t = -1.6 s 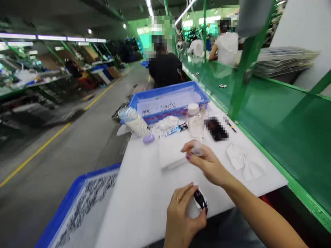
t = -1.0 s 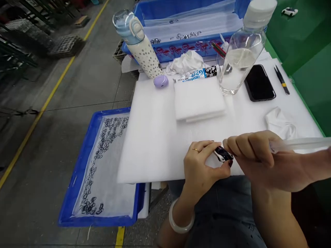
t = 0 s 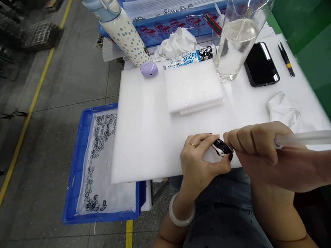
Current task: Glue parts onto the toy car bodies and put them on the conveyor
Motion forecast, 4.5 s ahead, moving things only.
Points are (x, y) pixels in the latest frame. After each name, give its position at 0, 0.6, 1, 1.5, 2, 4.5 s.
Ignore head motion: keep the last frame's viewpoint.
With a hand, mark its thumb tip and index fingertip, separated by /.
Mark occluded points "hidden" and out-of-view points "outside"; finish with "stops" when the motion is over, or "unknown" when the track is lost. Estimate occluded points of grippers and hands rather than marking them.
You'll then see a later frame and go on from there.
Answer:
black and white toy car: (222, 147) (222, 152) (212, 139) (212, 138) (209, 135) (209, 135)
glue syringe: (297, 139) (228, 58) (212, 66) stops
white wiping cloth: (285, 110) (285, 110) (285, 110) (287, 119) (280, 179) hidden
clear bottle with white cap: (240, 36) (240, 36) (240, 36) (240, 36) (240, 36) outside
left hand: (224, 152)/(220, 139) (221, 158)/(220, 140) (212, 148)/(215, 134) (215, 143)/(210, 125) (268, 156)/(262, 141) unknown

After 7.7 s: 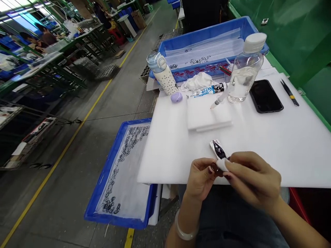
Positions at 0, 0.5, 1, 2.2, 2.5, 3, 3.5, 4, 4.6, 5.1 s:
white wiping cloth: (223, 165) (228, 164) (229, 153) (231, 152) (230, 153) (232, 154) (228, 153) (227, 154) (227, 154) (233, 153)
left hand: (214, 169)/(216, 164) (217, 171)/(217, 166) (216, 154)/(219, 149) (216, 155)/(216, 145) (216, 155)/(216, 144) (216, 156)/(216, 144) (216, 156)/(216, 145) (216, 156)/(216, 144) (216, 156)/(216, 144) (225, 159)/(220, 145)
right hand: (229, 169)/(222, 166) (237, 167)/(231, 167) (229, 151)/(227, 155) (226, 152)/(227, 153) (226, 151)/(227, 154) (225, 152)/(227, 154) (226, 153)/(229, 157) (230, 157)/(226, 156) (231, 156)/(227, 155) (230, 154)/(228, 152)

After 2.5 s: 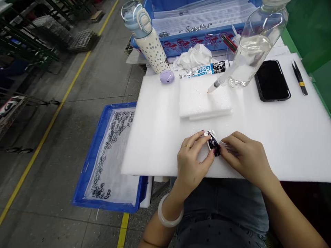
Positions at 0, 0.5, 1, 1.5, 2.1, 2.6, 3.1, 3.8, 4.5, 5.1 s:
white wiping cloth: (227, 146) (228, 146) (224, 146) (224, 147) (225, 146) (231, 146) (232, 148) (228, 148) (237, 143) (254, 135)
left hand: (210, 148)/(211, 136) (211, 149)/(211, 136) (210, 148)/(211, 137) (210, 148)/(212, 136) (211, 148)/(212, 136) (220, 152)/(216, 137) (215, 149)/(216, 138) (209, 150)/(216, 138) (211, 150)/(214, 139) (216, 152)/(211, 135)
right hand: (222, 144)/(223, 146) (221, 145)/(223, 147) (222, 146)/(225, 150) (226, 151)/(221, 149) (227, 150)/(224, 148) (227, 147)/(224, 145) (225, 146)/(224, 145) (225, 154)/(219, 149) (229, 149)/(234, 140) (273, 128)/(276, 130)

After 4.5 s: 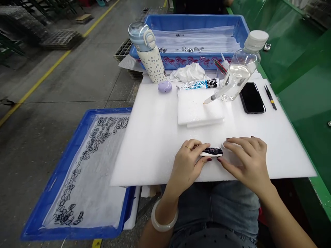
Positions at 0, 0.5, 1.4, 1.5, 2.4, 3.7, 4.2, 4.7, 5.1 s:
black and white toy car: (212, 152) (212, 153) outside outside outside hidden hidden hidden hidden
black and white toy car: (329, 124) (329, 124) (329, 124) (329, 124) (329, 124) (221, 161) (222, 162) (217, 157) (218, 157)
glue syringe: (218, 94) (218, 94) (218, 94) (218, 94) (218, 94) (218, 94) (227, 92) (285, 144) (279, 150)
white wiping cloth: (229, 148) (242, 141) (244, 145) stops
left hand: (208, 155)/(210, 145) (213, 156)/(207, 141) (205, 154)/(207, 148) (205, 155)/(206, 148) (208, 156)/(208, 150) (211, 171)/(221, 154) (226, 177)/(226, 153) (219, 166)/(219, 150) (217, 161)/(219, 151)
right hand: (223, 153)/(227, 145) (256, 134)/(259, 136) unknown

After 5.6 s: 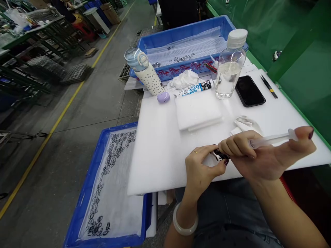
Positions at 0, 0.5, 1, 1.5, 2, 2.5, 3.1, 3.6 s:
black and white toy car: (220, 155) (221, 155) (222, 155) (221, 164) (211, 157) hidden hidden hidden
glue syringe: (266, 141) (267, 141) (263, 142) (209, 90) (205, 94) stops
white wiping cloth: (246, 125) (246, 125) (246, 125) (246, 125) (246, 139) (268, 184) (239, 191) (271, 83)
left hand: (221, 159)/(221, 150) (221, 160)/(221, 149) (222, 161)/(221, 149) (220, 169)/(224, 153) (216, 161)/(220, 150) (268, 179)/(249, 179) (254, 171)/(238, 161) (198, 157)/(202, 158)
right hand: (312, 120)/(258, 155) (317, 122)/(260, 156) (319, 119)/(262, 162) (215, 88)/(206, 96) (253, 119)/(252, 122) (261, 143)/(262, 152) (255, 151)/(249, 159) (253, 67)/(252, 74)

